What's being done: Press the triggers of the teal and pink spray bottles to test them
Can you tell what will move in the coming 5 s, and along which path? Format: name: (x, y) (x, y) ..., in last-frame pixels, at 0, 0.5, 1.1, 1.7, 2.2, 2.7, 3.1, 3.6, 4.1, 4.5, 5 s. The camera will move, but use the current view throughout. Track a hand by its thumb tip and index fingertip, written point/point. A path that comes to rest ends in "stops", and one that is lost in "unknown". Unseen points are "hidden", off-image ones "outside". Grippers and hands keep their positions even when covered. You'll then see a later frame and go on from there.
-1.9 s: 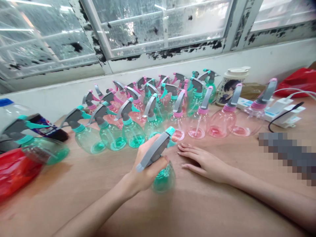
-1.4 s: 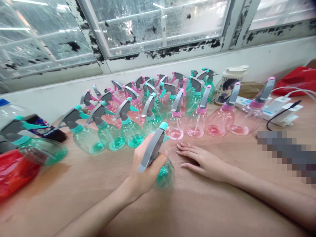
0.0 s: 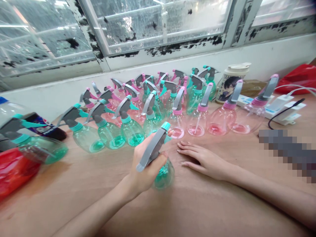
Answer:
teal spray bottle: (160, 165) (161, 165) (160, 165) (125, 171) (54, 168) (62, 153) (68, 148) (66, 147) (62, 142) stops
teal spray bottle: (85, 134) (85, 134) (85, 134) (85, 134) (85, 134) (85, 134) (85, 134) (85, 134) (86, 140) (68, 176) (130, 199)
left hand: (166, 151)/(169, 148) (165, 152)/(165, 152) (169, 150)/(164, 138) (133, 176)/(124, 161) (59, 168)/(45, 163) (68, 152)/(49, 143) (71, 147)/(55, 140) (69, 146)/(52, 139) (31, 181)/(29, 174) (51, 186)/(51, 168) (140, 186)/(139, 158)

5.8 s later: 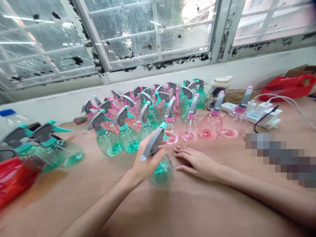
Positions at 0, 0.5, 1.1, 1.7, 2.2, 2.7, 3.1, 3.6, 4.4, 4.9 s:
left hand: (165, 148)/(171, 135) (164, 148)/(165, 148) (165, 149)/(169, 139) (165, 150)/(171, 140) (163, 150)/(167, 142) (164, 148)/(168, 138) (165, 148)/(169, 140) (163, 149)/(166, 143) (163, 145)/(167, 135) (161, 148)/(165, 146)

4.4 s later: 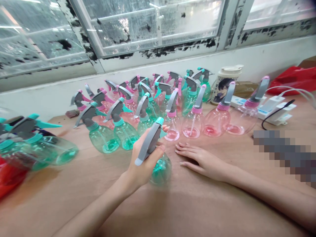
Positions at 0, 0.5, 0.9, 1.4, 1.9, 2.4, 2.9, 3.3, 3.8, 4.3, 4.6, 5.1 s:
teal spray bottle: (158, 161) (156, 163) (157, 162) (157, 162) (157, 161) (158, 160) (134, 177) (53, 191) (57, 183) (73, 156) (75, 148) (75, 147)
teal spray bottle: (100, 134) (100, 134) (100, 134) (100, 134) (100, 134) (100, 134) (100, 134) (100, 134) (100, 134) (100, 134) (100, 134) (101, 140)
left hand: (164, 145)/(168, 133) (162, 148)/(166, 146) (164, 149)/(170, 130) (165, 149)/(171, 133) unknown

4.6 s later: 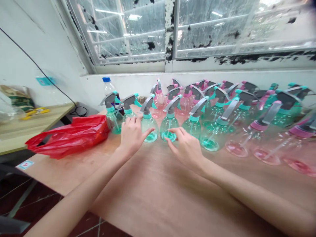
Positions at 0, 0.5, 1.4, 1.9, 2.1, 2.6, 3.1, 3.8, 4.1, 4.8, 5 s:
teal spray bottle: (148, 123) (148, 122) (149, 117) stops
teal spray bottle: (169, 123) (169, 124) (179, 176) (223, 186) (243, 188) (253, 179) (254, 179) (250, 176) (248, 176) stops
left hand: (153, 128)/(142, 118) (154, 127)/(142, 113) (185, 173)/(177, 140) (263, 179)/(250, 149) (306, 189)/(287, 164) (289, 166)/(297, 151) (297, 167)/(304, 162) (286, 164)/(297, 156) (282, 162)/(291, 154) (279, 162)/(286, 160) (278, 164)/(280, 165)
right hand: (168, 138)/(169, 133) (167, 123)/(175, 112) (182, 187)/(188, 170) (253, 222)/(240, 178) (264, 226)/(250, 171) (255, 207)/(235, 166) (250, 194)/(235, 167) (254, 192)/(237, 169) stops

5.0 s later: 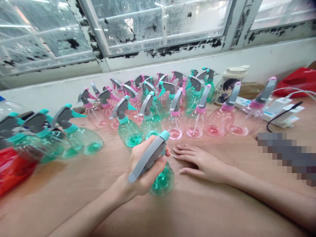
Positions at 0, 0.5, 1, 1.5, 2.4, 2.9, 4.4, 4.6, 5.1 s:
left hand: (164, 156)/(168, 155) (164, 150)/(167, 133) (165, 153)/(173, 138) (163, 156)/(169, 152) (166, 153)/(175, 139) (165, 153)/(168, 151) (165, 150)/(169, 143) (166, 147)/(166, 149) (168, 150)/(173, 133)

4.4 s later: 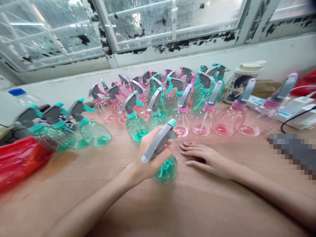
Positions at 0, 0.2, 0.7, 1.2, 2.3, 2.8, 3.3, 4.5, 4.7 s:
teal spray bottle: (163, 160) (163, 160) (163, 160) (164, 160) (112, 133) (113, 128) (112, 125) stops
teal spray bottle: (135, 123) (135, 123) (135, 123) (135, 123) (135, 123) (135, 126) (134, 128) (158, 194) (159, 172)
left hand: (173, 144)/(176, 138) (174, 141)/(173, 144) (176, 144)/(182, 128) (173, 156)/(167, 141) (117, 129)/(108, 125) (118, 125)/(111, 119) (111, 132)/(99, 118) (168, 176)/(177, 151) (167, 154)/(176, 135)
right hand: (188, 165)/(179, 154) (188, 165)/(179, 154) (188, 165)/(179, 154) (187, 163)/(178, 155) (133, 136)/(140, 117) (126, 124)/(136, 113) (126, 128)/(135, 117) (186, 175)/(180, 160) (188, 164)/(182, 151)

